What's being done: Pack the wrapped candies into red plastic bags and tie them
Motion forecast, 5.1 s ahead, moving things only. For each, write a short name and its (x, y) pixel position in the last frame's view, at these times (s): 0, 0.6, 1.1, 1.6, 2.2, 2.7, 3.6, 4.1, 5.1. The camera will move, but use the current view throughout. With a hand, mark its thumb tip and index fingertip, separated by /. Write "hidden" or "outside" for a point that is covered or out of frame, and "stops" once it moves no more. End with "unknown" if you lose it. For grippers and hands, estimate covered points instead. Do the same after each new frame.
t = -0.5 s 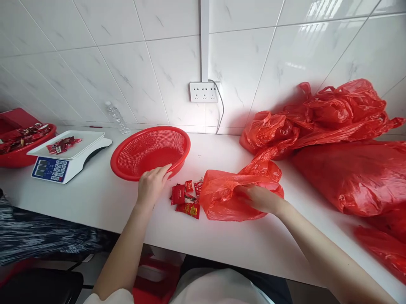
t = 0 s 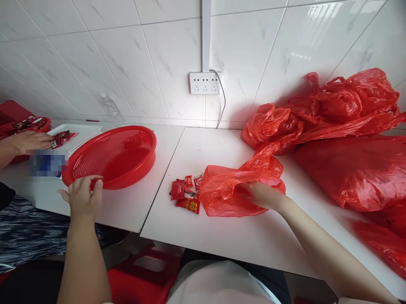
red plastic bag: (230, 192) (231, 177) (229, 172) (231, 172) (228, 177) (233, 158) (232, 170) (232, 170) (223, 171)
handful of red wrapped candies: (185, 195) (185, 195) (189, 192) (186, 196) (228, 159) (230, 163) (234, 170) (234, 170) (226, 168)
few small red wrapped candies: (193, 182) (193, 182) (193, 182) (193, 182) (193, 182) (193, 182) (185, 199) (200, 194) (232, 169)
left hand: (103, 181)/(103, 178) (231, 191)/(234, 187) (211, 151)/(213, 147) (205, 153)/(206, 149) (211, 152)/(209, 151) (223, 145)/(224, 138) (209, 145)/(207, 150) (202, 145)/(201, 150) (198, 147)/(199, 148)
right hand: (244, 190)/(238, 192) (231, 184)/(231, 181) (182, 223)/(174, 203) (187, 201)/(182, 194) (225, 163)/(223, 163) (217, 178)/(213, 176) (177, 211)/(177, 190) (202, 199)/(195, 200) (251, 174)/(250, 172)

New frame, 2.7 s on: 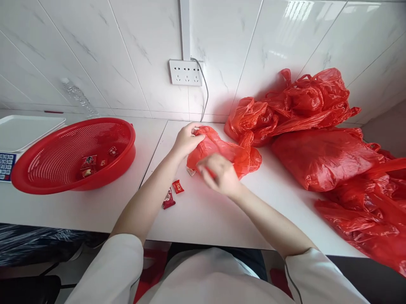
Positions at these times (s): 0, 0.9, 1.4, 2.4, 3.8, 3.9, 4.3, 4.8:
red plastic bag: (214, 152) (214, 163) (213, 163) (205, 165) (209, 170) (208, 173) (211, 179) (209, 177)
few small red wrapped candies: (173, 193) (168, 196) (184, 189) (214, 163) hidden hidden hidden hidden
left hand: (204, 139)/(205, 132) (190, 139)/(189, 145) (183, 139)/(182, 144) (178, 142)/(180, 143) (221, 130)/(219, 141) (221, 133)/(221, 145) (217, 142)/(220, 151) (214, 143)/(217, 151)
right hand: (199, 172)/(195, 170) (159, 209)/(159, 187) (186, 195)/(179, 196) (232, 167)/(231, 164) (222, 137)/(217, 128) (223, 142)/(221, 135) (223, 150)/(224, 146) (230, 166)/(225, 155)

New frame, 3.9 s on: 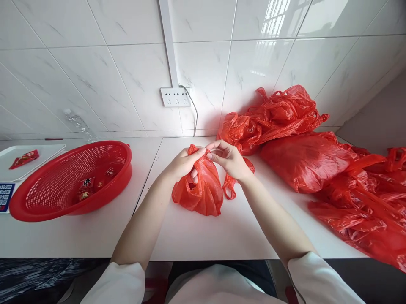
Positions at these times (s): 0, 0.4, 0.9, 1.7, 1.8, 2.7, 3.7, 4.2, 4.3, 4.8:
red plastic bag: (199, 186) (203, 190) (200, 189) (205, 189) (205, 187) (199, 190) (198, 195) (291, 189) (318, 197) (339, 206)
left hand: (207, 148)/(209, 158) (205, 156)/(210, 164) (202, 157)/(206, 164) (191, 171)/(195, 157) (185, 175)/(190, 164) (198, 195)/(194, 185) (196, 195)/(191, 199) (186, 194)/(187, 192) (184, 198)/(184, 199) (189, 205)/(188, 207)
right hand: (209, 156)/(208, 150) (211, 163)/(213, 159) (217, 177)/(212, 167) (211, 160)/(206, 165) (218, 158)/(213, 162) (200, 196)/(202, 184) (204, 196)/(203, 198) (304, 182)/(303, 189) (329, 193)/(334, 199) (320, 204)/(362, 203)

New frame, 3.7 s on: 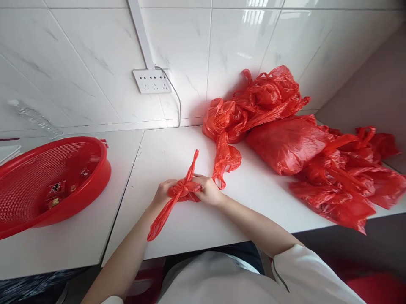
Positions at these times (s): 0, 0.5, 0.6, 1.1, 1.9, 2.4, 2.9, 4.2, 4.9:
red plastic bag: (184, 191) (275, 176) (298, 180) (315, 186) (330, 178) (330, 178) hidden hidden hidden
red plastic bag: (226, 158) (226, 158) (226, 158) (226, 158) (226, 158) (226, 158) (226, 158) (167, 176) (174, 173)
red plastic colander basket: (46, 186) (46, 186) (46, 186) (46, 186) (46, 186) (46, 186) (30, 191) (22, 193) (22, 193)
large stuffed red plastic bag: (287, 144) (287, 144) (287, 144) (287, 144) (287, 144) (274, 136) (276, 147) stops
left hand: (183, 190)/(178, 195) (171, 191)/(172, 189) (170, 195)/(171, 196) (176, 202)/(176, 203) (178, 202)/(178, 205) (174, 202)/(175, 204) (71, 171)/(55, 168) (173, 196)/(161, 167) (147, 180)/(155, 176)
right hand: (191, 190)/(190, 192) (286, 168)/(286, 174) (307, 175)/(312, 180) (299, 185)/(333, 181) (361, 140)/(366, 137) (272, 143)/(283, 143) (231, 173)/(233, 172) (188, 182)/(184, 177) (210, 165)/(209, 158)

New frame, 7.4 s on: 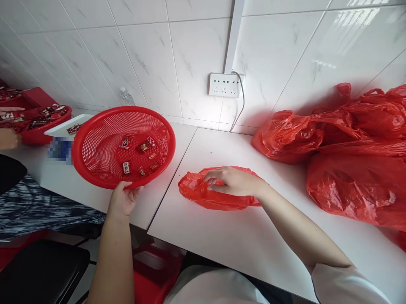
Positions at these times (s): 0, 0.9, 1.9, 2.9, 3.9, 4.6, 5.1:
red plastic bag: (214, 191) (228, 180) (228, 180) (228, 180) (228, 180) (283, 177) (256, 185)
red plastic colander basket: (124, 147) (125, 133) (128, 146) (143, 143) (131, 148) stops
handful of assorted wrapped candies: (138, 155) (151, 166) (222, 184) (225, 176) (225, 176) (267, 179) hidden
small red wrapped candy: hidden hidden (149, 173) (161, 172) hidden hidden hidden
left hand: (134, 183)/(140, 176) (158, 185)/(155, 175) (143, 183)/(148, 174) (153, 188)/(154, 179) (178, 179)/(168, 169) (250, 131)/(246, 107) (263, 138)/(260, 158)
right hand: (212, 186)/(204, 185) (142, 169)/(153, 148) (232, 192)/(220, 192) (161, 177)/(156, 171) (255, 178)/(261, 166) (308, 124)/(309, 114) (271, 151)/(262, 144)

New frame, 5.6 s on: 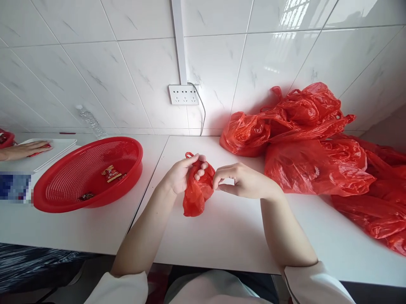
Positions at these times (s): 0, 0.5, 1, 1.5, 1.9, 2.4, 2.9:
red plastic bag: (198, 188) (209, 194) (208, 192) (208, 197) (209, 194) (210, 191) (209, 196)
left hand: (200, 155)/(204, 161) (207, 167)/(217, 156) (193, 173)/(202, 162) (192, 197)/(192, 175) (202, 201)/(202, 172) (208, 208)/(203, 173) (207, 199)/(206, 200)
right hand: (219, 190)/(218, 193) (205, 161)/(200, 167) (227, 156)/(227, 156) (244, 152)/(237, 150) (239, 174)/(229, 170) (224, 187)/(219, 180) (214, 197)/(212, 193)

